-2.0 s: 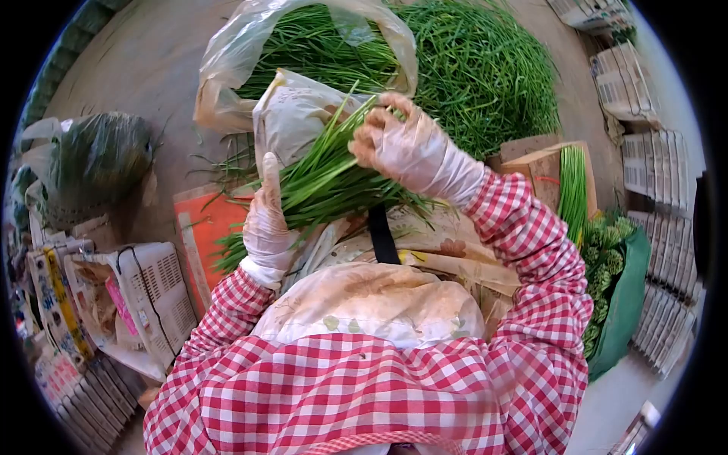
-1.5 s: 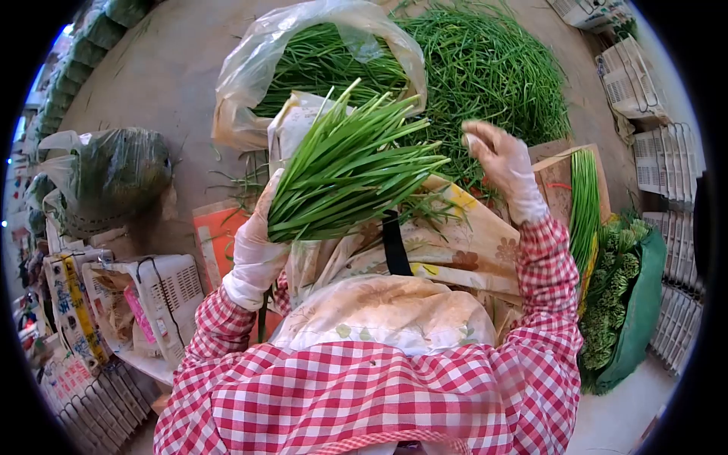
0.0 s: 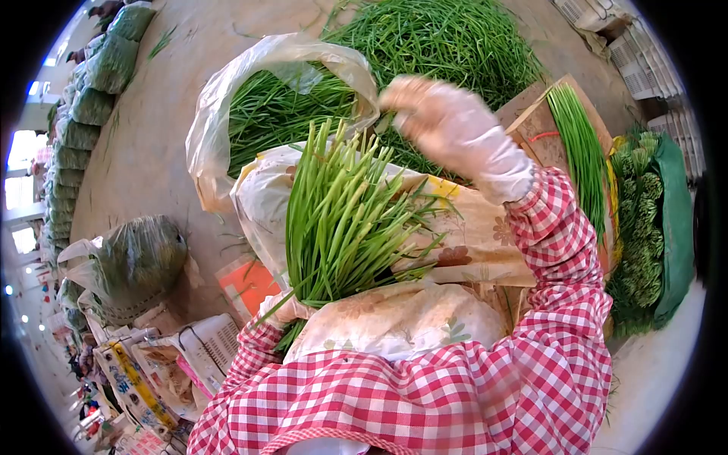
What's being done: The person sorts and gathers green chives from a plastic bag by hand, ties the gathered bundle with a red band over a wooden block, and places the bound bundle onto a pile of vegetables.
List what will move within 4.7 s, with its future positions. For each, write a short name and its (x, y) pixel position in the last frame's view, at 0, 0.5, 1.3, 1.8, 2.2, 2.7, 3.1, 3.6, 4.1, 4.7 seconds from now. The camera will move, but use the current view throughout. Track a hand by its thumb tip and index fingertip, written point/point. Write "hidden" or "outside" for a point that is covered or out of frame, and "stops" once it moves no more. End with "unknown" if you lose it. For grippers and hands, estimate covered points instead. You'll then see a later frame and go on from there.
right hand: (402, 129)/(393, 110) (393, 97)/(404, 103) (391, 173)/(383, 170) (368, 181)/(365, 142) (383, 165)/(372, 156) (370, 117)/(379, 114) (404, 67)/(398, 91) (387, 205)/(402, 185) (456, 145)/(455, 167) (398, 179)/(394, 147)

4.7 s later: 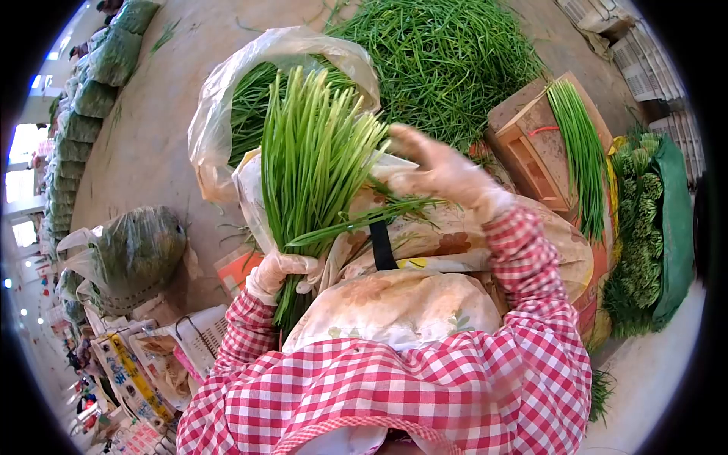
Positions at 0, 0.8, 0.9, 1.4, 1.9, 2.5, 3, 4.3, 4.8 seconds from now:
bunch of green chives: (309, 188) (316, 138) (343, 118) (399, 110) (434, 85) (476, 84) (361, 158) (370, 103) (554, 69)
left hand: (314, 263)/(329, 241) (335, 201)/(341, 188) (360, 185)/(361, 170) (391, 164)/(398, 149) (435, 194)/(414, 150) (289, 150)/(312, 139) (280, 100)/(355, 66) outside unknown
right hand: (396, 164)/(393, 134) (411, 194)/(401, 182) (382, 192)/(366, 184) (427, 210)/(412, 212) (423, 120)/(402, 120) (468, 138)/(447, 126) (391, 239)/(363, 221) (458, 150)/(459, 143) unknown

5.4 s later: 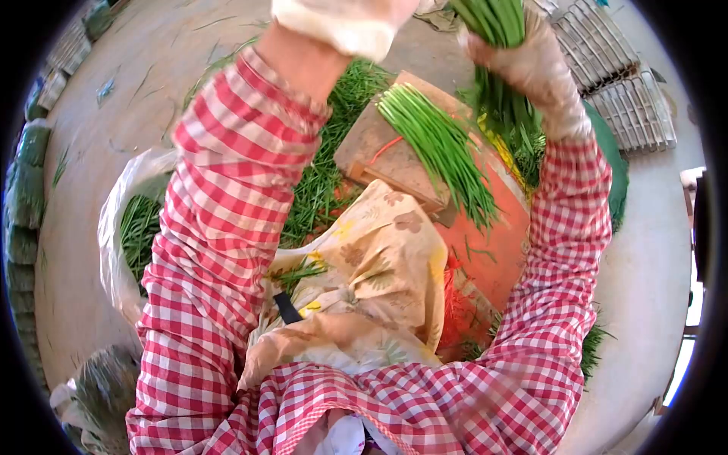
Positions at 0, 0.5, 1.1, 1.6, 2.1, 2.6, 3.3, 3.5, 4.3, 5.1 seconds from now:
bunch of green chives: (500, 45) (462, 102) (412, 133) (402, 123) stops
open translucent plastic bag of chives: (139, 233) (139, 233) (139, 233) (126, 260) (116, 245) (125, 243) (143, 229) (143, 229) (123, 247) (115, 250)
left hand: outside (263, 37)/(281, 43) (118, 183)/(129, 178) (153, 293)/(163, 288) (108, 225)/(112, 220) (115, 237)/(117, 232) (182, 235)/(177, 228) (175, 223)/(182, 220) (90, 239)/(86, 232) (90, 264)/(85, 258)
right hand: (459, 42)/(455, 10) (445, 112)/(466, 86) (408, 147)/(432, 104) (303, 126)/(313, 105) (211, 240)/(206, 232) (196, 226)/(193, 221) (196, 174)/(197, 170) (176, 203)/(171, 187) (140, 233)/(139, 231) (142, 242)/(126, 226)

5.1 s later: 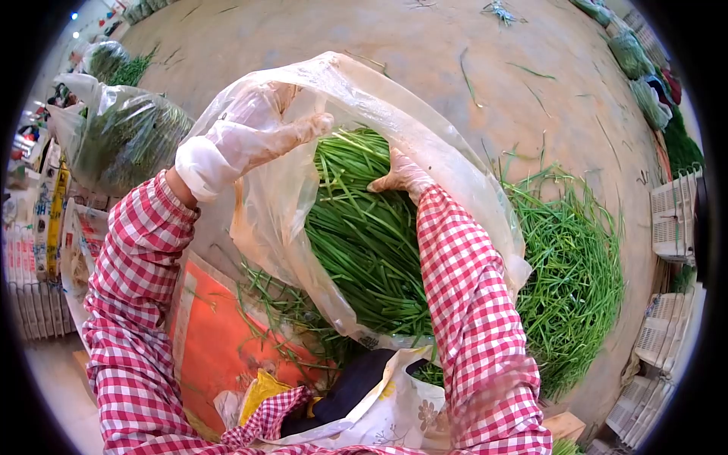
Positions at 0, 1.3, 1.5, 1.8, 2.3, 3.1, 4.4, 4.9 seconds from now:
bunch of green chives: (364, 188) (385, 282) (448, 231) (499, 234) (503, 238) hidden outside (593, 441)
open translucent plastic bag of chives: (364, 205) (365, 230) (359, 234) (374, 234) (379, 238) stops
left hand: (303, 137)/(309, 101) (279, 148)/(274, 117) (284, 154)/(285, 120) (345, 207)/(357, 178) (470, 288)/(482, 202) unknown
right hand: (371, 191)/(384, 139) (395, 294)/(389, 258) (434, 280)/(444, 244) (487, 258)/(495, 234) (473, 259)/(487, 235) (563, 421)/(603, 358) outside (615, 426)/(617, 422)

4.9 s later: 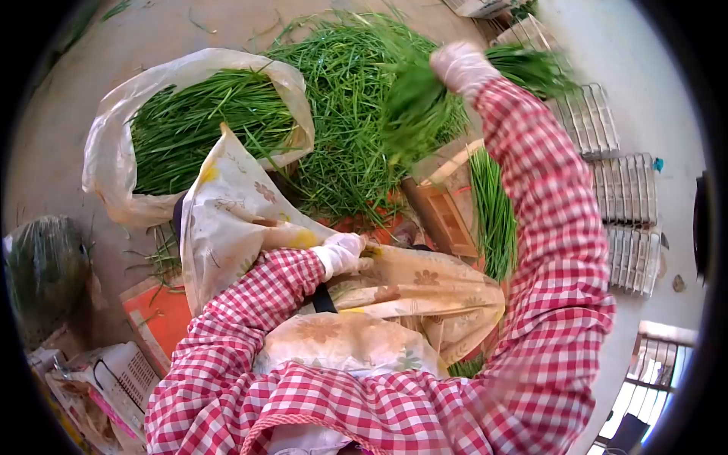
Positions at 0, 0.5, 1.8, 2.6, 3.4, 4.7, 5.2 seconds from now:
bunch of green chives: (455, 85) (461, 101) (362, 134) (267, 289) (292, 274) (249, 287) (255, 300)
left hand: (371, 265)/(365, 243) (396, 77)/(436, 118) (338, 214)/(344, 197) (275, 376)/(274, 343) (274, 352)/(256, 332) (215, 333)/(193, 300) (229, 336)/(177, 309)
right hand: (451, 57)/(452, 56) (429, 85)/(428, 78) (399, 192)/(333, 175) (468, 121)/(458, 116) (357, 196)/(357, 193) (280, 80)/(283, 67) (298, 207)/(298, 199)

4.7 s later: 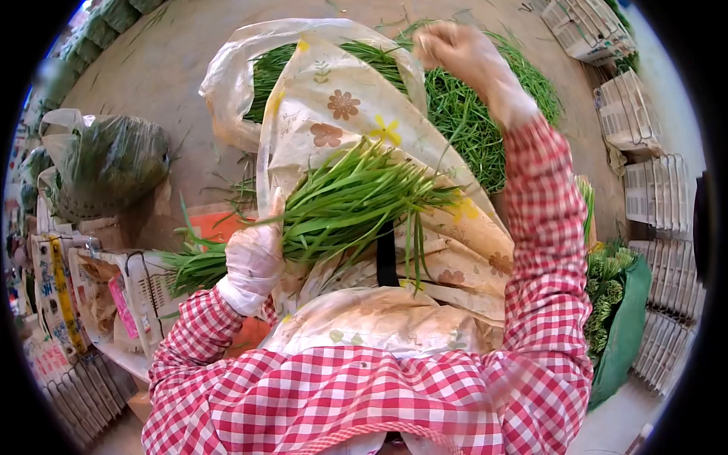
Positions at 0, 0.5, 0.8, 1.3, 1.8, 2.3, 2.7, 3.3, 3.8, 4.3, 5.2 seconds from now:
bunch of green chives: (330, 210) (341, 201) (333, 194) (328, 200) (337, 203) (325, 202) (329, 201) (323, 212) (325, 212) (336, 210) (331, 211)
left hand: (279, 241)/(275, 202) (296, 237)/(271, 177) (281, 237)/(264, 194) (312, 239)/(278, 196) (310, 236)/(273, 194) (310, 231)/(280, 196) (298, 233)/(279, 203) (285, 237)/(282, 214) (295, 228)/(287, 205) (309, 237)/(291, 206) (283, 221)/(290, 201)
right hand: (413, 45)/(415, 40) (406, 138)/(408, 131) (472, 96)/(481, 98) (377, 218)/(399, 188) (484, 176)/(478, 151) (373, 191)/(374, 166) (392, 155)/(382, 142) (510, 107)/(511, 98) (382, 184)/(376, 168) (495, 171)/(480, 163) (383, 182)/(379, 170)

